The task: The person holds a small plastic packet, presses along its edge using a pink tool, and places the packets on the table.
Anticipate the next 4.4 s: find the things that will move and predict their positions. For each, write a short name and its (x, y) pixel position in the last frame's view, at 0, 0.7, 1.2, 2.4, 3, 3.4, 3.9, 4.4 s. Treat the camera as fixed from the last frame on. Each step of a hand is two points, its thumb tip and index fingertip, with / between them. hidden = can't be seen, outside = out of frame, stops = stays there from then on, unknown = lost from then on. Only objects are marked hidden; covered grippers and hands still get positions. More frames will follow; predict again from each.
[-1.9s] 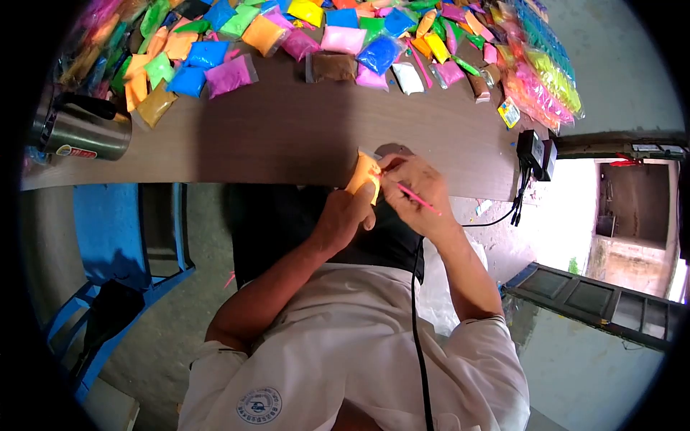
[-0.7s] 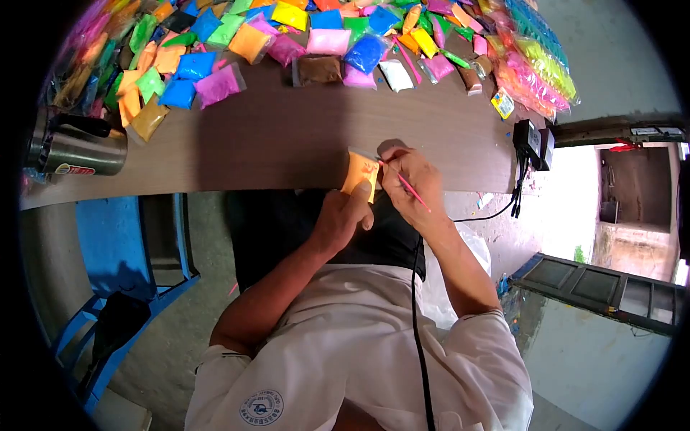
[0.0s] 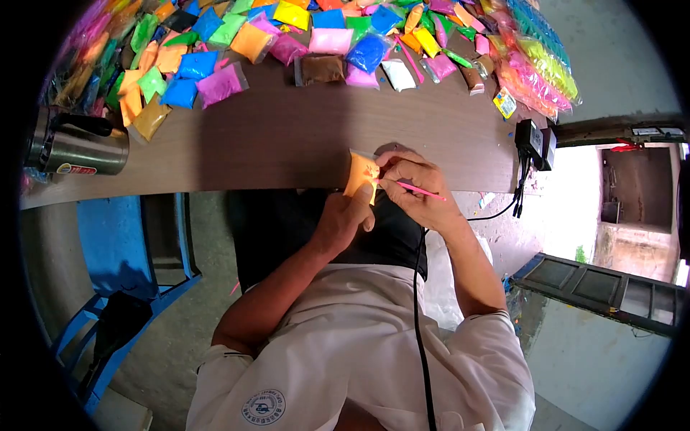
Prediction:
pink plastic tool: (416, 190) (414, 185) (418, 183) (404, 192) (410, 174) (405, 187) (406, 179) (394, 183)
right hand: (386, 183)/(392, 178) (385, 183)/(387, 178) (390, 178)/(393, 173) (386, 171)/(391, 175) (389, 167)/(394, 165) (385, 171)/(389, 168) (383, 166)/(388, 165) (377, 169)/(381, 169)

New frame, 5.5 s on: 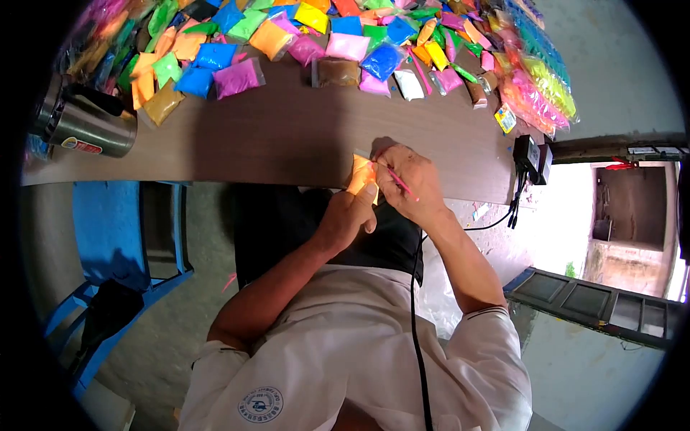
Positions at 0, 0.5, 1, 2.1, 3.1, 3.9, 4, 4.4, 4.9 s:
pink plastic tool: (397, 180) (399, 174) (408, 190) (408, 188) (398, 184) (404, 187) (407, 191) (413, 180) (410, 185)
left hand: (371, 185)/(375, 216) (370, 188)/(366, 226) (370, 188)/(364, 227) (371, 187)/(368, 222) (370, 186)/(370, 214) (355, 181)/(351, 212) (356, 182)/(348, 216) (356, 182)/(351, 214) (357, 184)/(358, 210)
right hand: (380, 165)/(387, 165) (382, 168)/(391, 169) (385, 176)/(390, 175) (385, 177)/(393, 177) (383, 171)/(388, 171) (386, 173)/(395, 174) (385, 177)/(392, 176) stops

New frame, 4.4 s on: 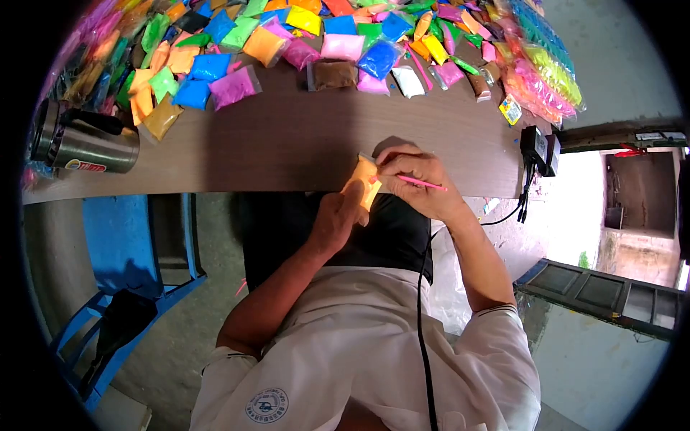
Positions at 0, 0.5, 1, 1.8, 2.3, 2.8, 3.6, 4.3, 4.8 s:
orange clay packet: (364, 180) (363, 180) (368, 180) (368, 180) (389, 186) (400, 182) stops
pink plastic tool: (415, 181) (412, 186) (425, 173) (415, 176) (442, 182) (449, 196) (445, 201) (438, 172) (433, 167)
left hand: (358, 185)/(355, 217) (359, 187)/(362, 212) (362, 183)/(358, 221) (368, 183)/(368, 218) (373, 195)/(371, 224) (393, 189)/(389, 221) (406, 194)/(395, 220) (405, 197)/(402, 219) (406, 196)/(401, 217)
right hand: (386, 183)/(387, 179) (383, 182)/(383, 177) (401, 170)/(403, 166) (380, 170)/(382, 171) (414, 182)/(415, 187) (418, 192)/(418, 193) (424, 189)/(428, 189) (424, 167)/(431, 166) (416, 166)/(425, 162)

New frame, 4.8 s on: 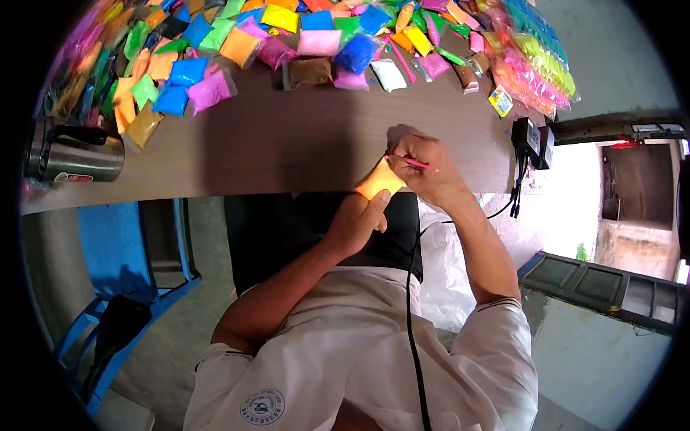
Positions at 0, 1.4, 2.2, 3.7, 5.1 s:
orange clay packet: (379, 180) (390, 208) (270, 131) (237, 122) (237, 122)
pink plastic tool: (415, 163) (448, 106) stops
orange clay packet: (239, 46) (239, 46) (239, 46) (239, 46) (335, 231)
left hand: (386, 194)/(384, 216) (397, 241)/(390, 251) (301, 230)/(301, 252) (304, 204)/(301, 226) (331, 257)/(349, 262)
right hand: (396, 163)/(405, 159) (406, 203)/(393, 205) (262, 142)/(263, 133) (237, 43)/(247, 30) (346, 259)/(343, 254)

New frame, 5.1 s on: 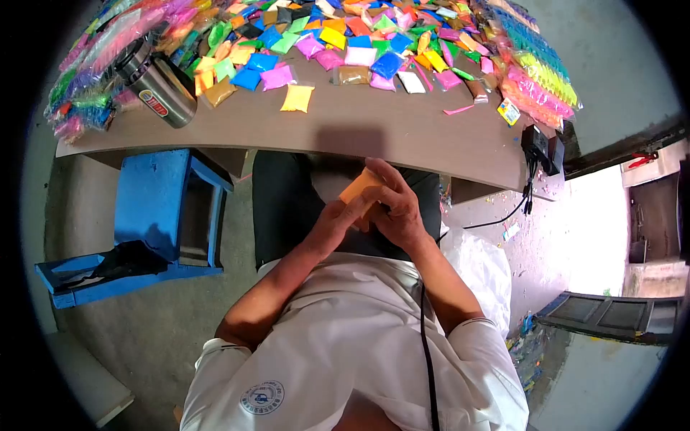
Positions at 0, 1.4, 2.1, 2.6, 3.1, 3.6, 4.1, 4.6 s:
orange clay packet: (361, 192) (367, 196) (321, 100) (300, 93) stops
left hand: (355, 193)/(370, 212) (371, 211)/(368, 229) (336, 197)/(333, 219) (318, 191)/(318, 212) (320, 192)/(319, 214) (327, 192)/(324, 214) stops
right hand: (368, 206)/(365, 190) (371, 201)/(364, 204) (323, 99)/(329, 94) (295, 89)/(305, 77) (290, 99)/(297, 81) (289, 102)/(300, 92) (289, 97)/(301, 85) (433, 30)/(444, 39)

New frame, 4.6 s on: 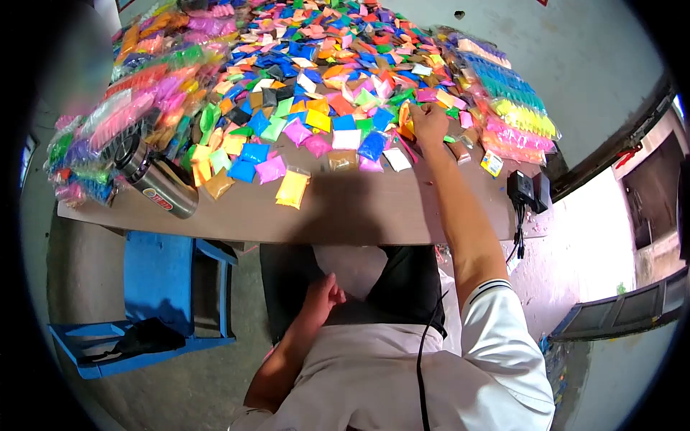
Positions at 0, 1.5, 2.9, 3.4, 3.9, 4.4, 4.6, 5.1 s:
orange clay packet: (405, 112) (388, 266) (388, 272) stops
left hand: (330, 275)/(331, 292) (390, 284)/(391, 293) (390, 288)/(389, 301) stops
right hand: (412, 102)/(422, 109) (394, 269)/(385, 265) (396, 269)/(391, 273) (390, 266)/(385, 270) (388, 265)/(382, 269) (384, 271)/(379, 273) (387, 265)/(382, 267) (387, 267)/(381, 267)

